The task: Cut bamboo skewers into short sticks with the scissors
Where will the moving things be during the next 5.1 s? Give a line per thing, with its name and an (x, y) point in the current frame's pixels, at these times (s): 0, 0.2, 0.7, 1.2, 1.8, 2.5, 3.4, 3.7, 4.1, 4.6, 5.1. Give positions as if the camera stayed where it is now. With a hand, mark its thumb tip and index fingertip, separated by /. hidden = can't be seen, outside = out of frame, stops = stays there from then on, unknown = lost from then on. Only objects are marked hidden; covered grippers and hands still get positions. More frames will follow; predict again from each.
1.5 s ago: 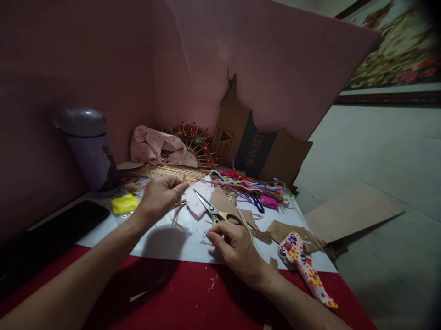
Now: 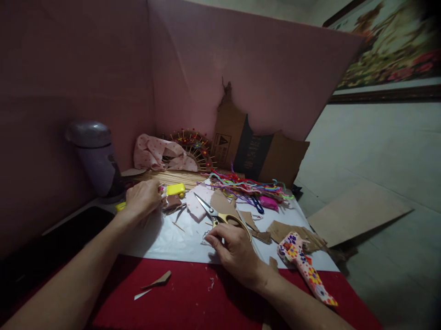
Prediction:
long bamboo skewer: hidden hidden hidden hidden (176, 166) (180, 202) (225, 208) (226, 214) (232, 197) (214, 186) (204, 176)
short bamboo stick: hidden hidden hidden hidden hidden hidden hidden hidden (210, 222) (217, 238) hidden
left hand: (161, 191)/(158, 194) (166, 192)/(165, 196) (178, 183)/(177, 187) (193, 181)/(193, 183) (179, 168)/(184, 170) (180, 193)/(177, 199) (217, 219)/(233, 212) (216, 222)/(238, 217) (217, 201)/(211, 191) (225, 216)/(223, 225) (206, 208)/(208, 211)
right hand: (210, 237)/(209, 245) (209, 238)/(209, 244) (211, 235)/(210, 243) (211, 235)/(209, 243) (211, 236)/(209, 242) (212, 233)/(212, 241) (216, 227)/(218, 239) (215, 233)/(218, 241) (211, 231)/(212, 239) (216, 227)/(217, 240) (219, 226)/(216, 233)

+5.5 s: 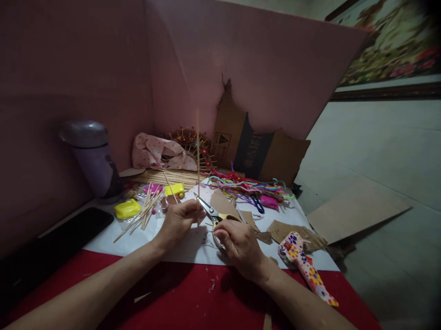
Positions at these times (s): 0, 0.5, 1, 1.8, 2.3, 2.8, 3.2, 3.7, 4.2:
long bamboo skewer: (198, 170) (196, 162) (184, 181) (195, 195) (193, 195) (193, 191) (195, 190) (194, 186) (187, 189)
short bamboo stick: hidden hidden (200, 215) (203, 228) (204, 229) (203, 227) (205, 231) (204, 228) (201, 224)
left hand: (204, 213)/(205, 217) (204, 210)/(202, 216) (204, 202)/(200, 204) (211, 214)/(205, 217) (210, 213)/(204, 217) (211, 214)/(206, 217) (213, 217)/(209, 222) (212, 216)/(210, 218) (203, 202)/(202, 209)
right hand: (217, 231)/(216, 239) (216, 231)/(218, 244) (218, 223)/(214, 237) (207, 244)/(209, 249) (207, 244)/(210, 248) (206, 242)/(212, 258) (208, 235)/(209, 254) (205, 238)/(208, 254) (205, 240)/(207, 254)

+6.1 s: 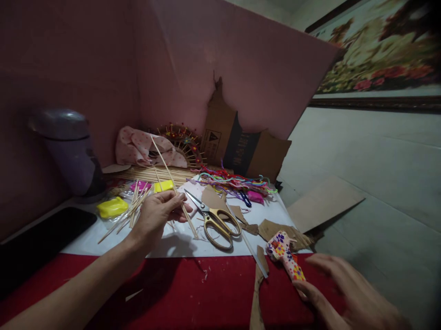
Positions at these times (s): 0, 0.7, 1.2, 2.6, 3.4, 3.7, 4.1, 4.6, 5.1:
long bamboo skewer: (175, 189) (196, 212) (205, 240) (216, 234) (222, 223) (214, 202) (185, 195) (182, 193) (180, 193)
short bamboo stick: (189, 223) (192, 256) (170, 283) (180, 266) (183, 252) (184, 248) (185, 242) stops
floral hot glue gun: (289, 261) (275, 236) stops
left hand: (189, 195)/(187, 202) (203, 214)/(201, 225) (209, 253)/(194, 263) (211, 248)/(201, 265) (217, 231)/(216, 246) (207, 214)/(205, 226) (190, 202)/(188, 205) (191, 199)/(188, 205) (188, 199)/(185, 204)
right hand: (303, 286)/(306, 264) (271, 230)/(277, 229) (220, 226)/(208, 221) (210, 234)/(213, 238) (215, 224)/(219, 229) (227, 221)/(220, 221) (198, 243)/(192, 248) (191, 241)/(190, 252) (187, 252)/(193, 251)

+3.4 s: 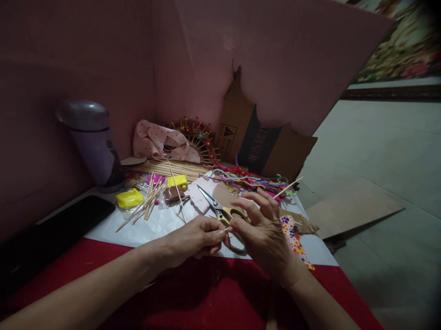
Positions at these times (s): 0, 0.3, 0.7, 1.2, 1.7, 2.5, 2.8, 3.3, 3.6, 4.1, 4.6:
gold-handled scissors: (222, 212) (222, 212) (222, 212) (222, 212) (222, 212) (222, 212) (222, 212) (222, 212) (222, 214) (223, 213) (238, 213)
long bamboo skewer: (238, 223) (230, 200) (198, 190) (196, 188) (193, 188) (193, 188) (193, 188) (196, 185) (198, 179) (204, 178) (201, 174)
short bamboo stick: (195, 249) (196, 245) (198, 239) (201, 237) (199, 238) (200, 239) (200, 239) (194, 237) (189, 236) (188, 237) hidden
left hand: (232, 231)/(230, 246) (222, 212)/(219, 225) (204, 198)/(202, 201) (205, 195)/(201, 201) (202, 194)/(198, 200) (202, 194)/(197, 201) (202, 193)/(197, 202) (203, 195)/(201, 204) (203, 192)/(201, 202) (206, 195)/(203, 205) (202, 191)/(199, 202)
right hand: (230, 223)/(234, 228) (244, 222)/(237, 222) (211, 241)/(205, 246) (204, 238)/(203, 249) (199, 249)/(205, 248) (200, 248)/(212, 253) (201, 245)/(212, 252) (208, 242)/(215, 241) (235, 217)/(233, 219) (229, 224)/(228, 211) (242, 226)/(232, 212)

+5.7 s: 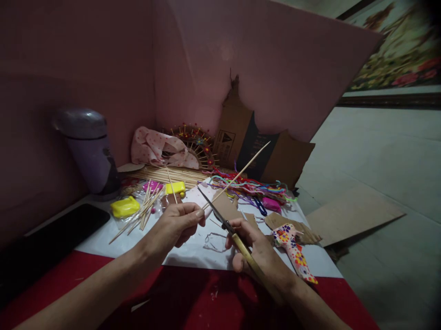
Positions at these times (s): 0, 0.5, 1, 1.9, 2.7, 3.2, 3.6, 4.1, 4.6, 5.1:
gold-handled scissors: (234, 237) (235, 236) (234, 235) (229, 239) (229, 239) (228, 241) stops
long bamboo skewer: (220, 192) (228, 199) (227, 199) (232, 200) (232, 203) (233, 206) stops
left hand: (206, 209)/(202, 225) (209, 213)/(205, 231) (210, 214)/(205, 230) (206, 220)/(210, 228) (205, 221)/(210, 229) (205, 224)/(213, 232) (205, 222)/(211, 231) (205, 223)/(212, 232) stops
right hand: (223, 260)/(227, 232) (227, 261)/(228, 229) (227, 255)/(228, 229) (223, 274)/(224, 234) (222, 272)/(224, 234) (221, 274)/(223, 235) (219, 273)/(222, 235) (221, 272)/(223, 236) (219, 271)/(223, 236) (218, 270)/(223, 237)

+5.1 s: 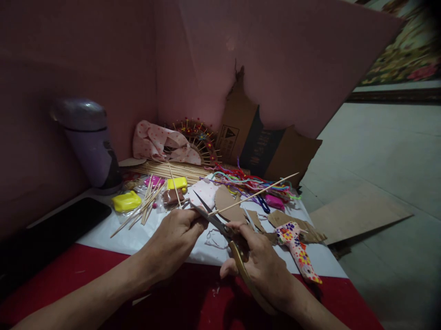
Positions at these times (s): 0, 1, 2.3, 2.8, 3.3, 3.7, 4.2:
left hand: (207, 219)/(211, 231) (208, 221)/(212, 231) (208, 221)/(211, 235) (209, 219)/(213, 231) (205, 217)/(210, 227) (207, 220)/(209, 230) (217, 217)/(210, 235)
right hand: (219, 267)/(225, 234) (218, 262)/(226, 235) (217, 267)/(225, 235) (222, 256)/(225, 236) (220, 256)/(224, 239) (218, 264)/(225, 231) (220, 265)/(224, 229)

